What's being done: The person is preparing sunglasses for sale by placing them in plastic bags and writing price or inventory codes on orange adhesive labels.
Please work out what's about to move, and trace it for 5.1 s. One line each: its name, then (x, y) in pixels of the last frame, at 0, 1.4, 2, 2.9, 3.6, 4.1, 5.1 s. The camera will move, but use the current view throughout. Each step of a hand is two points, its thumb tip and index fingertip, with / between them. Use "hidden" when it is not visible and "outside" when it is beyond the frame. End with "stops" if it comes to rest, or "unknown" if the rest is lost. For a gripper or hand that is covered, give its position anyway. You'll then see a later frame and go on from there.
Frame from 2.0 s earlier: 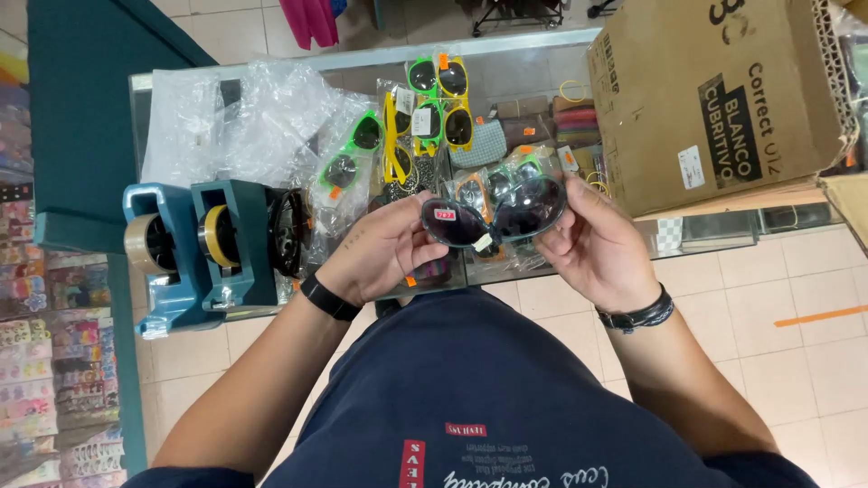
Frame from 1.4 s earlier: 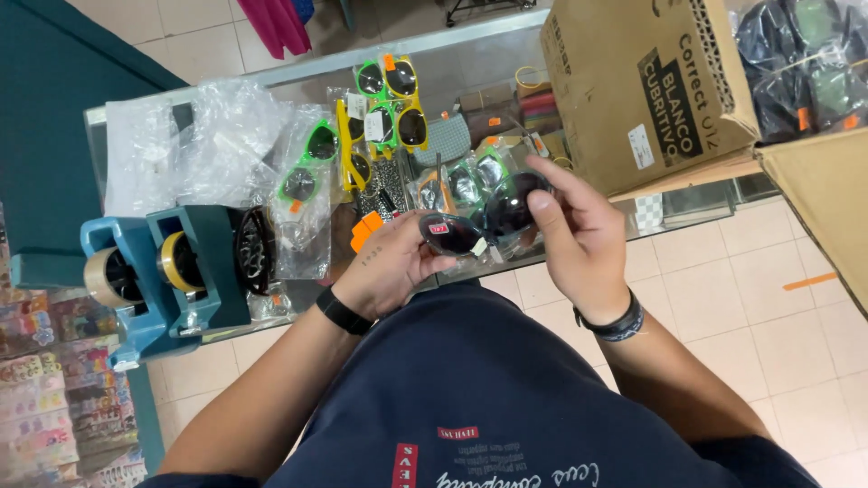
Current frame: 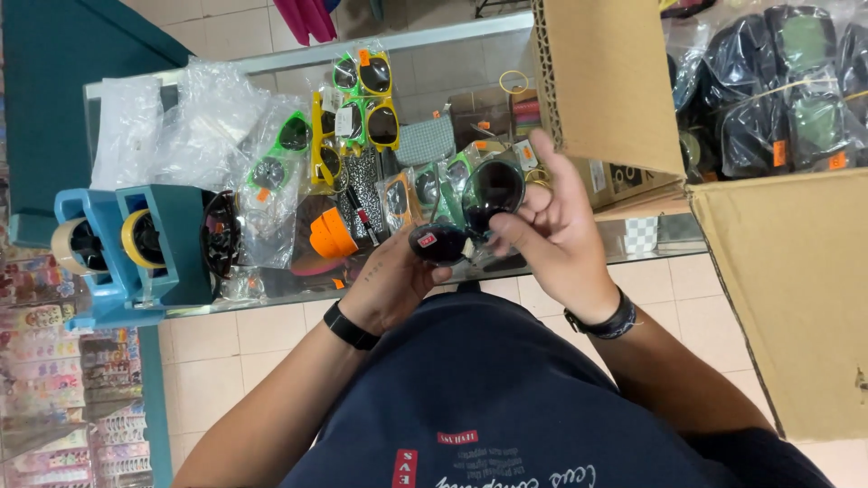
dark round sunglasses: (468, 220) (460, 122) (468, 122) stops
roll of orange labels: (332, 233) (332, 233) (304, 217) (302, 226) (309, 216) (298, 200) (307, 198)
left hand: (428, 225)/(444, 232) (337, 286)/(336, 285) (312, 270)/(315, 252) (283, 272)/(286, 251) (291, 239)/(296, 244) (284, 235)/(281, 229) (317, 268)/(331, 259)
right hand: (499, 222)/(537, 140) (476, 137)/(474, 118) (318, 247)/(313, 226) (313, 245)/(313, 243) (314, 267)/(328, 247) (330, 249)/(337, 246) (335, 283)/(342, 248)

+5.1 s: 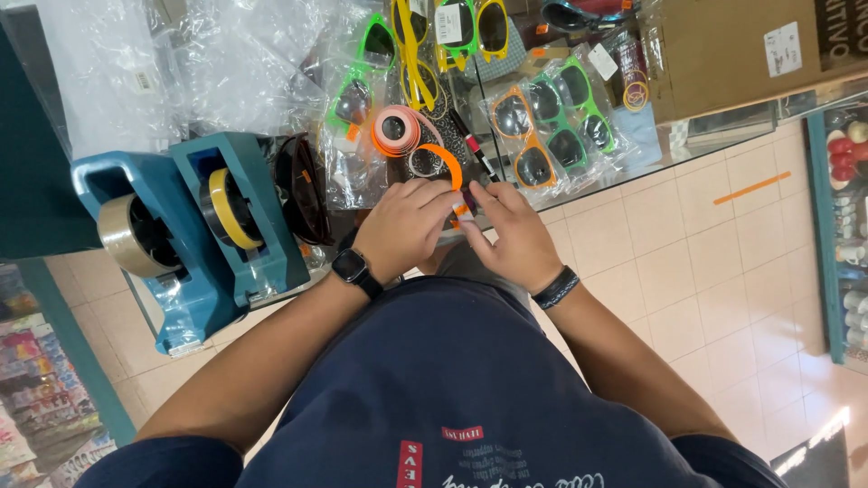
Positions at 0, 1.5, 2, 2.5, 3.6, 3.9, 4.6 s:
small orange price label: hidden (471, 207) (479, 197) (487, 205) (382, 364) (261, 416) hidden
left hand: (448, 210)/(461, 197) (469, 201)/(469, 191) (469, 180)/(459, 174) (480, 195)/(468, 158) (375, 369)/(379, 364) (255, 422)/(257, 413) (198, 423)/(196, 398)
right hand: (466, 223)/(471, 183) (480, 209)/(470, 188) (486, 202)/(478, 184) (495, 207)/(491, 198) (406, 351)/(391, 333) (274, 371)/(257, 351) (162, 331)/(174, 324)

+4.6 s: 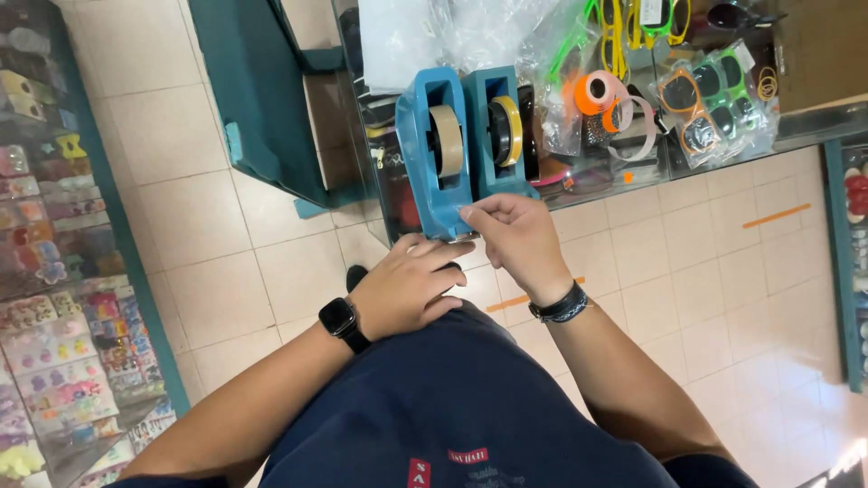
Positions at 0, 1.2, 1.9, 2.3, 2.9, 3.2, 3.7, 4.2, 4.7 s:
small orange price label: hidden hidden (457, 288) (483, 305) (668, 374) (752, 431) (810, 470) stops
piece of clear tape: hidden (469, 235) (471, 235) (477, 242) (703, 403) (762, 441) (810, 471) stops
left hand: (462, 306)/(457, 286) (458, 299)/(454, 279) (445, 296)/(455, 287) (478, 325)/(479, 303) (654, 390)/(656, 373) (732, 434)/(735, 423) (796, 471)/(795, 462) (803, 475)/(801, 464) (802, 476)/(802, 466)
right hand: (471, 212)/(466, 212) (471, 245)/(469, 251) (471, 235)/(472, 244) (481, 249)/(479, 249) (712, 407)/(708, 397) (763, 460)/(767, 445) (819, 483)/(825, 477) stops

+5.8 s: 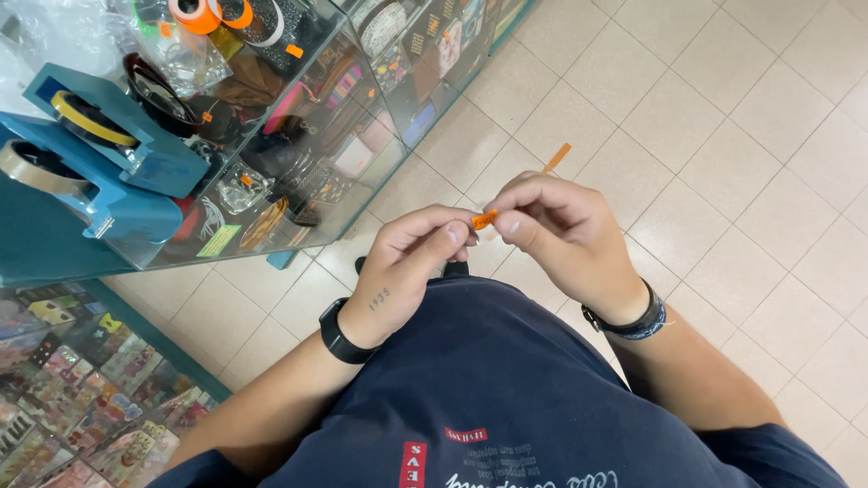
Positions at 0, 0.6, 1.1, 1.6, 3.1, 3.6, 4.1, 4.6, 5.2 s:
small orange price label: (483, 218) (408, 123) outside outside outside outside outside outside (821, 56)
piece of clear tape: (483, 221) (408, 123) outside outside outside outside outside outside (821, 56)
left hand: (462, 226)/(482, 223) (404, 125)/(412, 123) outside outside (274, 12)/(323, 53) (297, 20)/(373, 89) (545, 90)/(564, 63) (718, 79)/(721, 110) (788, 52)/(789, 81)
right hand: (488, 216)/(481, 214) (413, 114)/(420, 127) outside outside outside outside (618, 35)/outside (778, 60)/outside (839, 63)/(834, 60)

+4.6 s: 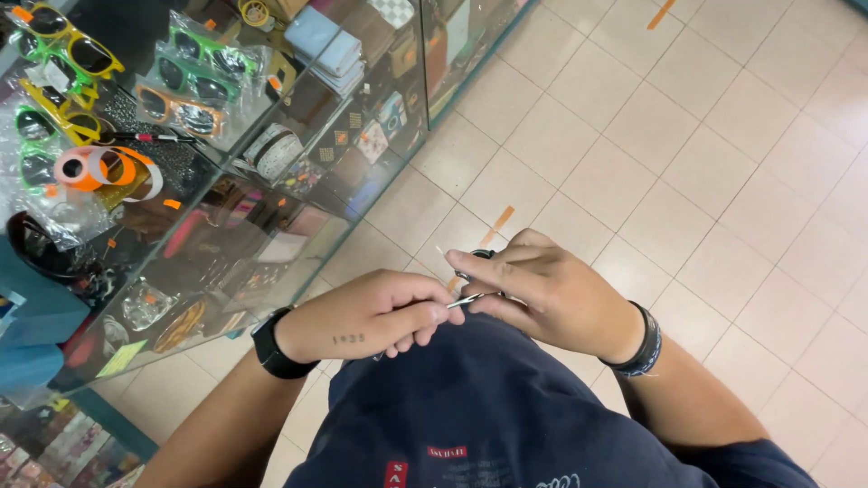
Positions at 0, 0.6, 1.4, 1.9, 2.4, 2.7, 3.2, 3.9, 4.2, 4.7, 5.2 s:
dark round sunglasses: (477, 282) (529, 246) (462, 275) (473, 284) (492, 301) (515, 332) (510, 330) (503, 306) (504, 292) (505, 269) (525, 272)
small orange price label: (411, 249) (519, 290) (460, 314) (463, 319) (475, 336) (478, 350) (475, 362) (473, 340) (472, 331) (476, 317) (482, 315)
piece of clear tape: (441, 252) (519, 290) (486, 308) (463, 319) (475, 336) (478, 350) (473, 359) hidden hidden hidden hidden
left hand: (435, 310)/(455, 325) (480, 295)/(493, 312) (427, 325)/(449, 326) (428, 333)/(439, 337) (441, 347)/(437, 355) (444, 352)/(435, 363) (440, 361)/(432, 372) (440, 339)/(434, 352) (443, 332)/(436, 343) (448, 323)/(445, 330) (458, 319)/(452, 325)
right hand: (473, 301)/(449, 252) (531, 298)/(531, 293) (473, 319)/(479, 321) (461, 326)/(519, 329) (496, 333)/(527, 332) (511, 350)/(516, 347) (484, 360)/(491, 314) (478, 346)/(496, 318) (479, 332)/(501, 319) (485, 313)/(509, 304) (493, 309)/(550, 269)

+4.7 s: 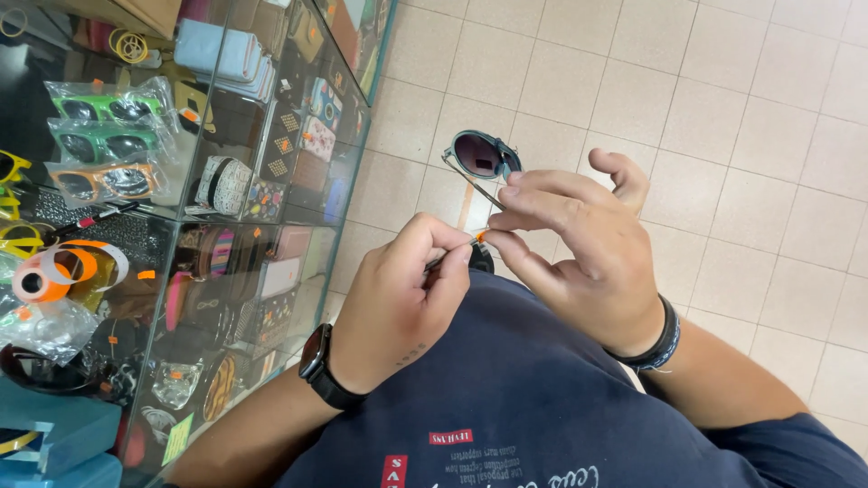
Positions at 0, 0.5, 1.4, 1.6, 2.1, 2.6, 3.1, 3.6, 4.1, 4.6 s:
dark round sunglasses: (488, 165) (506, 161) (529, 148) (524, 150) (512, 161) (516, 183) (523, 203) (520, 169) (532, 157) (592, 183)
small orange price label: (481, 235) (487, 229) (514, 266) (510, 274) (508, 277) (506, 280) (498, 267) (491, 255) (512, 242) (551, 223)
left hand: (457, 254)/(457, 262) (465, 246)/(462, 254) (475, 271)/(464, 297) (486, 287)/(467, 309) (479, 297)/(457, 322) (473, 296)/(466, 307) (485, 282)/(475, 297) (480, 268)/(468, 280) (491, 255)/(480, 269) (528, 237)/(523, 253)
right hand: (489, 226)/(508, 202) (495, 219)/(535, 149) (522, 269)/(514, 265) (525, 278)/(520, 284) (509, 291)/(512, 299) (516, 281)/(522, 286) (511, 280)/(509, 281) (500, 258)/(505, 273) (530, 236)/(534, 255) (602, 240)/(584, 212)

